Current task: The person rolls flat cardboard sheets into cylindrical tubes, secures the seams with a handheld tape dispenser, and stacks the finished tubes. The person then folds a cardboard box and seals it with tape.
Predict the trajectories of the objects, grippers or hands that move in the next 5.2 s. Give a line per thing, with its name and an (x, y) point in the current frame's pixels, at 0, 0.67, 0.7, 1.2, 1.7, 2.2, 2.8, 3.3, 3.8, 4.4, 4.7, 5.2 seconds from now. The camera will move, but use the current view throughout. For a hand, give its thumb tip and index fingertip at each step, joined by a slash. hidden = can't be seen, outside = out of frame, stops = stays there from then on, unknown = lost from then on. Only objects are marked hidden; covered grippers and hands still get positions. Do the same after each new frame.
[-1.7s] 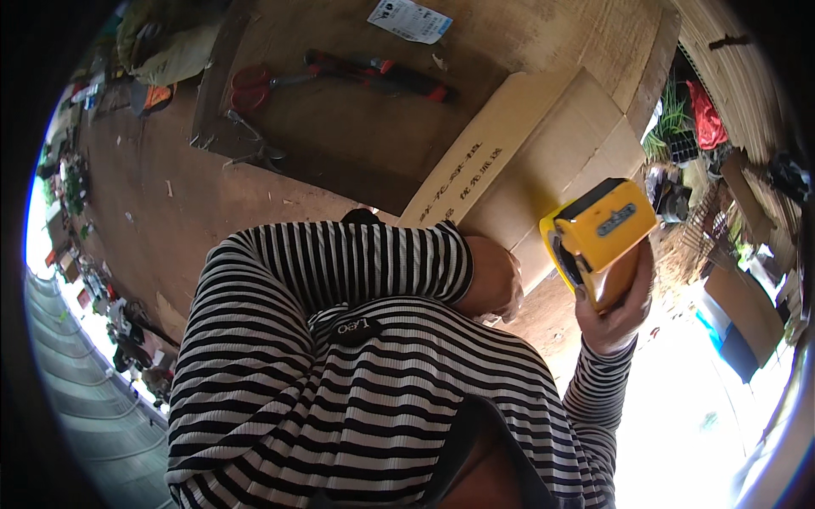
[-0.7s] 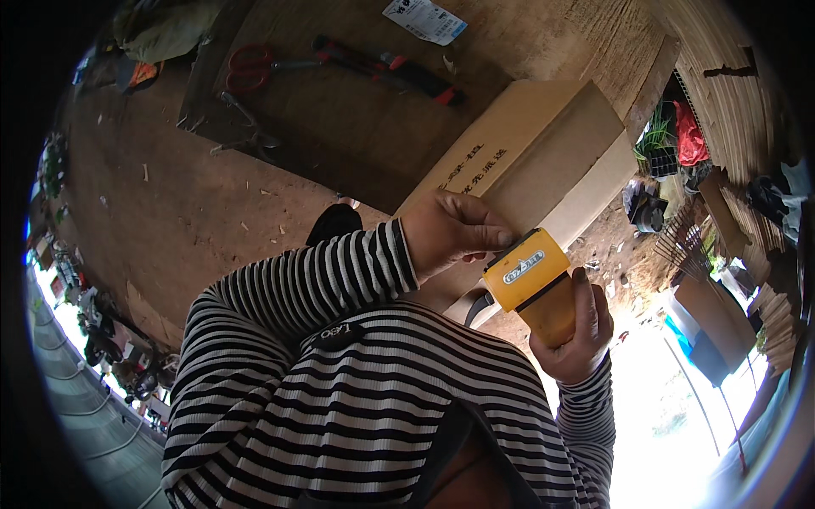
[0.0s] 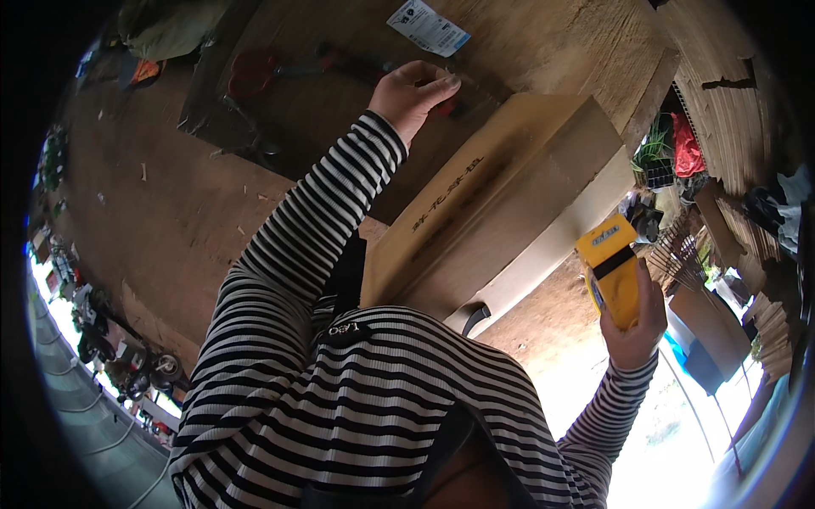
yellow tape dispenser: (611, 270) (614, 236) (614, 235) (612, 234) (599, 225) (601, 243) (556, 221) (538, 211) (539, 212) (567, 205) (546, 205) (582, 294)
long cardboard box: (499, 214) (499, 214) (499, 214) (499, 214) (499, 214) (499, 205) (509, 203) (509, 203) (510, 205) (496, 200) (485, 192) (500, 204)
left hand: (456, 81)/(450, 85) (492, 124)/(480, 127) (494, 125)/(481, 127) (489, 137)/(479, 108) (589, 140)/(591, 101) (578, 164)/(585, 112) (579, 164)/(592, 112) (578, 164)/(597, 115) (579, 167)/(601, 119) (592, 140)/(595, 116) (592, 143)/(600, 114) (525, 252)/(564, 222)
right hand: (609, 304)/(642, 256) (615, 269)/(641, 219) (616, 269)/(641, 219) (616, 267)/(642, 217) (602, 265)/(632, 215) (602, 272)/(616, 238) (552, 239)/(576, 216) (543, 229)/(551, 201) (549, 230)/(548, 199) (569, 214)/(588, 194) (547, 215)/(569, 207) (568, 308)/(615, 295)

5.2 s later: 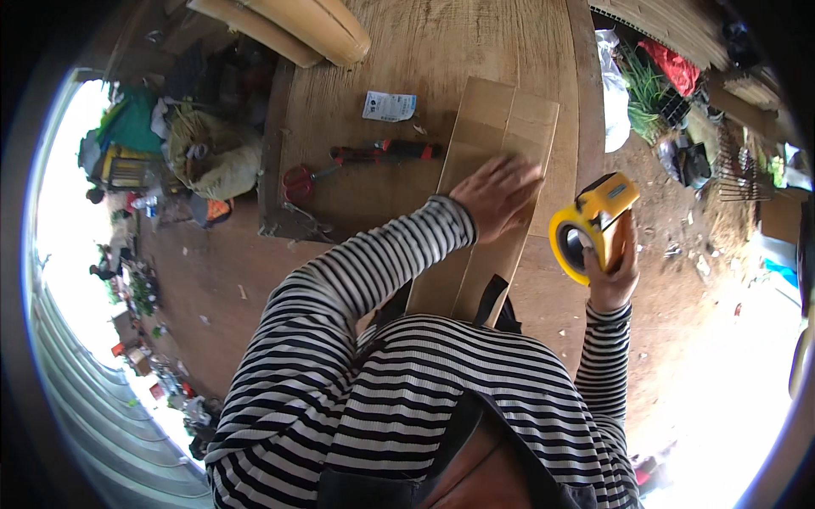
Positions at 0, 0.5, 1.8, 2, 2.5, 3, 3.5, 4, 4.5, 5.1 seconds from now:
yellow tape dispenser: (593, 229) (502, 305) (517, 289) (517, 288) (491, 289) (494, 298) (518, 297) (500, 282) (500, 275) (528, 252)
long cardboard box: (486, 197) (486, 197) (486, 197) (486, 197) (486, 197) (480, 204) (459, 209) (463, 203) (467, 197) (466, 196)
left hand: (524, 220)/(539, 178) (468, 270)/(476, 274) (453, 226)/(449, 225) (445, 228)/(434, 225) (436, 232)/(434, 216) (510, 248)/(539, 214) (498, 246)/(523, 215) (492, 244)/(517, 213) (497, 244)/(519, 209) (501, 234)/(527, 207)
right hand: (590, 250)/(625, 211) (529, 326)/(514, 290) (544, 311)/(522, 262) (543, 311)/(522, 263) (523, 311)/(501, 271) (519, 318)/(507, 281) (533, 309)/(532, 285) (512, 291)/(504, 270) (515, 288)/(501, 262) (529, 259)/(554, 247)

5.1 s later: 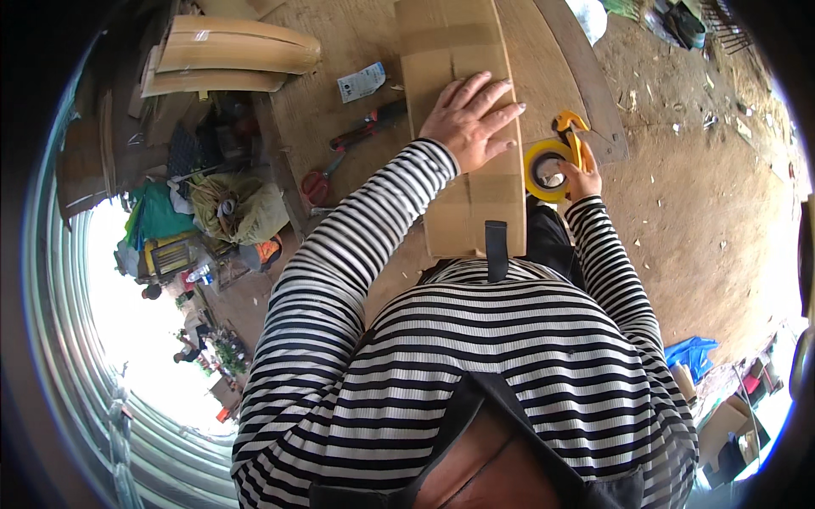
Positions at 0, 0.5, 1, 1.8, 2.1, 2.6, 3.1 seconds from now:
yellow tape dispenser: (558, 159) (584, 231) (660, 141) (667, 174) (687, 117) (619, 77) (629, 60)
long cardboard box: (463, 125) (480, 121) (502, 67) (501, 91) (503, 121) (508, 144) (492, 136)
left hand: (509, 142)/(519, 104) (453, 179)/(460, 176) (579, 95)/(573, 108) (406, 17)/(369, 17) (382, 108)/(355, 107) (409, 190)/(377, 188) (382, 179)/(368, 182)
right hand: (561, 164)/(582, 144) (592, 235)/(606, 215) (667, 152)/(691, 142) (675, 185)/(686, 164) (697, 127)/(706, 107) (641, 96)/(635, 73) (629, 79)/(632, 61)

